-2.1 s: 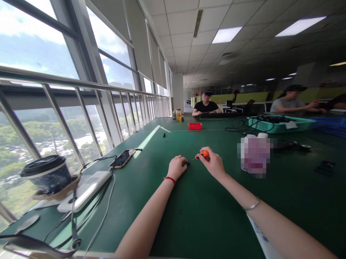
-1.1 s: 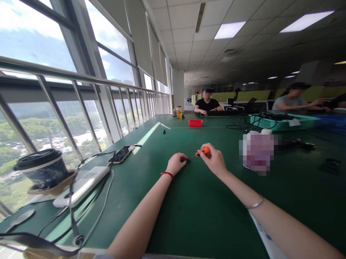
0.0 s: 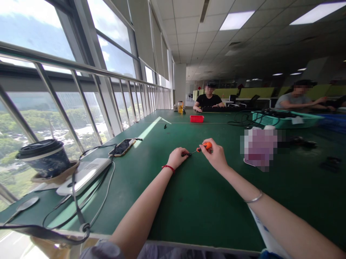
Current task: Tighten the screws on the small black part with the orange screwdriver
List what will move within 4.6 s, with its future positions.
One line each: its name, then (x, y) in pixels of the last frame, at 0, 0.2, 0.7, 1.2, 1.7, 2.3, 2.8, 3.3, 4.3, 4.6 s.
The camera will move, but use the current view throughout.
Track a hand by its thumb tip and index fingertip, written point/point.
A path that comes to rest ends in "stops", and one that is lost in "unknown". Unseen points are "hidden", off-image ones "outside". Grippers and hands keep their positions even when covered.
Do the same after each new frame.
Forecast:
right hand: (200, 147)/(202, 148) (201, 146)/(203, 148) (201, 147)/(203, 145) (200, 147)/(203, 143) (201, 147)/(204, 143) (201, 146)/(205, 144) (198, 146)/(201, 148) (201, 145)/(203, 147) (201, 147)/(206, 140) (201, 148)/(203, 144)

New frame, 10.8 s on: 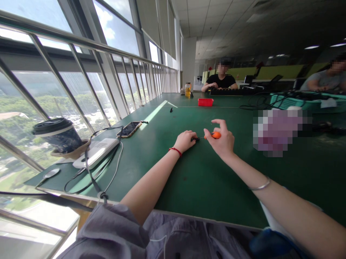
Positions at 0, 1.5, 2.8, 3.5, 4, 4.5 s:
right hand: (205, 130)/(211, 125) (206, 130)/(209, 128) (206, 132)/(211, 123) (204, 131)/(207, 129) (205, 130)/(208, 133) (207, 133)/(208, 138)

